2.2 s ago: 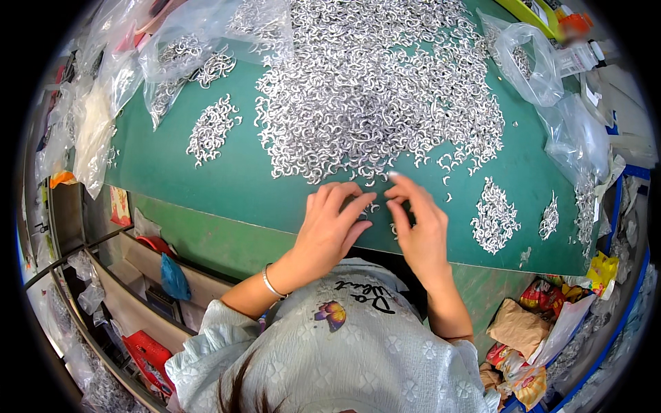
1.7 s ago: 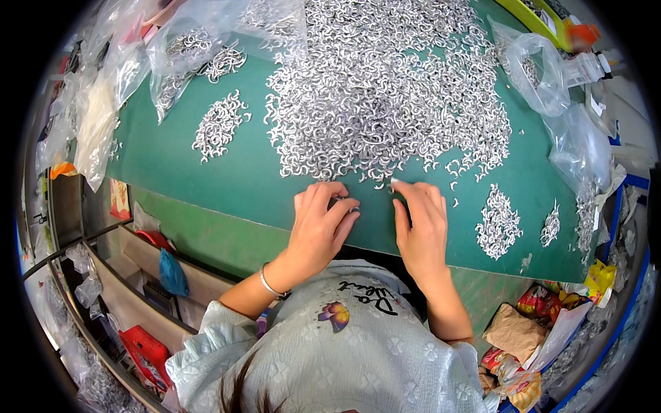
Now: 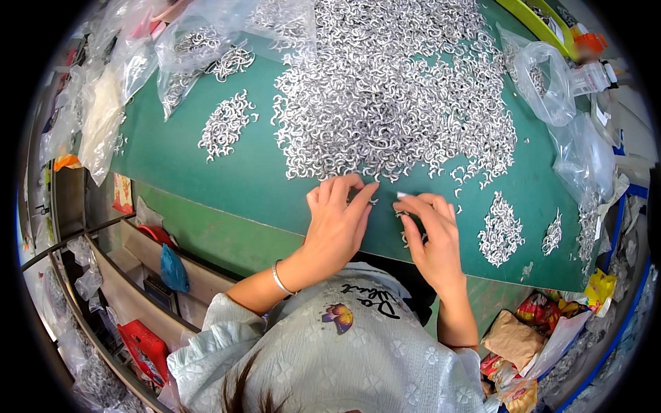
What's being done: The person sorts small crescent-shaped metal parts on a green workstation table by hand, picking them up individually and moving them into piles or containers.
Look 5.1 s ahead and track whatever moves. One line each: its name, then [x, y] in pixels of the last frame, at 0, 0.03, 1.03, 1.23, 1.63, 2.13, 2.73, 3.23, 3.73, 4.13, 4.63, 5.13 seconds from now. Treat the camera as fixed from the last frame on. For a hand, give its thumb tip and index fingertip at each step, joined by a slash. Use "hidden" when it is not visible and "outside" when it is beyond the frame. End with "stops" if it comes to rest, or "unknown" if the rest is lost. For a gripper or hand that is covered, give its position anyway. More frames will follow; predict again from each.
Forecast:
small bunch of crescent metal parts: [405, 237] [405, 237] [405, 237] [405, 237] [405, 237] [424, 237] [457, 241] [454, 239] [468, 242] hidden hidden hidden
left hand: [365, 210]/[377, 185] [366, 209]/[377, 185] [383, 222]/[389, 213] [388, 232]/[396, 222] [374, 252]/[381, 243] [351, 232]/[361, 227] [390, 217]/[409, 212] [437, 198]/[445, 194] [414, 193]/[446, 184] [395, 193]/[432, 178] [393, 193]/[403, 164] [376, 199]/[396, 173]
right hand: [402, 215]/[399, 195] [403, 214]/[401, 195] [418, 216]/[415, 196] [431, 223]/[429, 204] [379, 254]/[380, 226] [369, 247]/[397, 202] [413, 246]/[438, 212] [406, 243]/[424, 214] [416, 228]/[436, 203] [451, 219]/[473, 199] [427, 197]/[449, 165] [418, 219]/[429, 183]

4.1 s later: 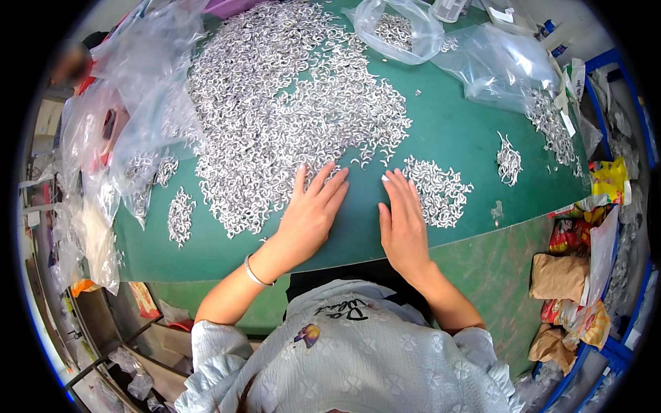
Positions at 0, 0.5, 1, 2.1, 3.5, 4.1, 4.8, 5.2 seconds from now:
left hand: [321, 210]/[345, 181] [315, 211]/[311, 184] [305, 222]/[307, 194] [324, 235]/[323, 218] [338, 257]/[355, 233] [330, 235]/[336, 214] [335, 228]/[333, 220] [335, 215]/[337, 196]
right hand: [378, 207]/[387, 178] [345, 199]/[348, 163] [348, 222]/[337, 188] [352, 222]/[343, 195] [365, 231]/[356, 211] [378, 212]/[375, 188] [372, 209]/[365, 191] [366, 203]/[358, 182]

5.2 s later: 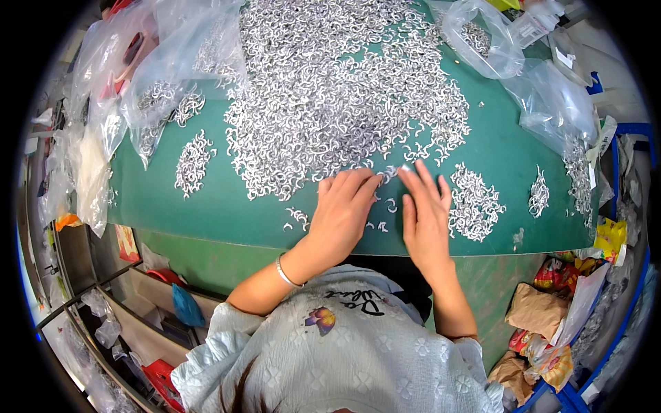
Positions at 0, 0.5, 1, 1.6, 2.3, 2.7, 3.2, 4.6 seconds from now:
left hand: [372, 200]/[381, 182] [359, 209]/[372, 193] [363, 213]/[376, 200] [361, 214]/[369, 202] [364, 208]/[369, 195] [367, 209]/[374, 195] [355, 212]/[364, 199] [381, 224]/[393, 207]
right hand: [406, 196]/[404, 173] [399, 217]/[401, 188] [396, 214]/[394, 190] [405, 213]/[405, 191] [414, 206]/[413, 183] [420, 211]/[423, 187] [386, 245]/[383, 226] [408, 220]/[413, 195]

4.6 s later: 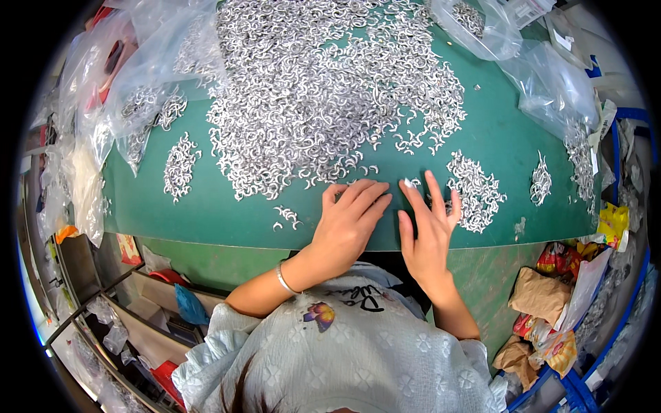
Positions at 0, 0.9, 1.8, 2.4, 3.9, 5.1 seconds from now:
left hand: [374, 218]/[386, 200] [349, 221]/[355, 203] [351, 211]/[359, 196] [380, 213]/[388, 203] [370, 223]/[377, 210] [335, 210]/[346, 183]
right hand: [403, 212]/[406, 187] [375, 222]/[375, 194] [388, 218]/[389, 197] [406, 230]/[404, 213] [421, 233]/[426, 213] [386, 215]/[379, 187]

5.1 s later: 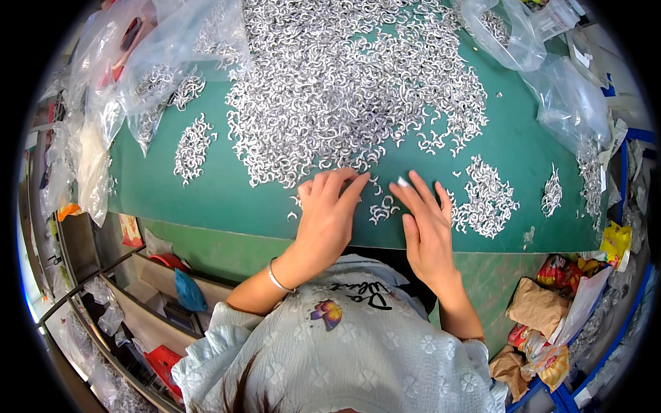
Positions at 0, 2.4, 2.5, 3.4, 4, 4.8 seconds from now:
left hand: [352, 204]/[366, 178] [384, 247]/[387, 235] [384, 247]/[386, 235] [350, 210]/[355, 195] [346, 219]/[367, 200] [312, 211]/[316, 194]
right hand: [403, 214]/[399, 184] [391, 240]/[400, 228] [392, 240]/[400, 228] [461, 206]/[471, 196] [395, 234]/[397, 210] [376, 235]/[388, 197]

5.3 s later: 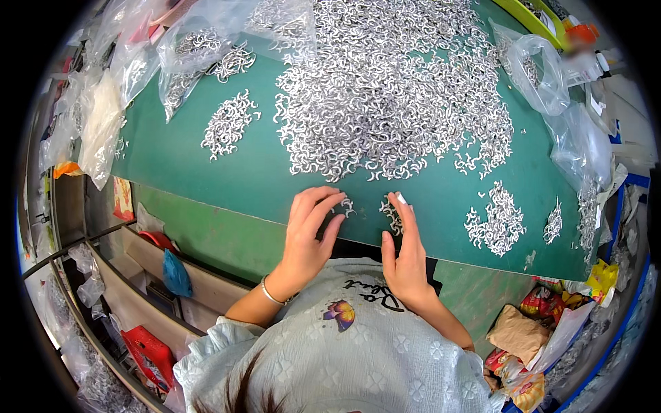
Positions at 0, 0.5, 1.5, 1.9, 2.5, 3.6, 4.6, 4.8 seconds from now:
small bunch of crescent metal parts: [391, 216] [393, 215] [480, 230] hidden hidden hidden hidden hidden
left hand: [340, 217]/[346, 199] [375, 217]/[379, 201] [394, 230]/[404, 216] [392, 230]/[399, 222] [365, 220]/[371, 207] [356, 215]/[358, 205] [384, 223]/[388, 213] [391, 222]/[395, 212]
right hand: [388, 234]/[405, 197] [403, 232]/[426, 197] [442, 240]/[471, 214] [447, 240]/[472, 215] [406, 211]/[416, 182] [395, 216]/[399, 191] [421, 219]/[422, 197] [417, 222]/[416, 199]

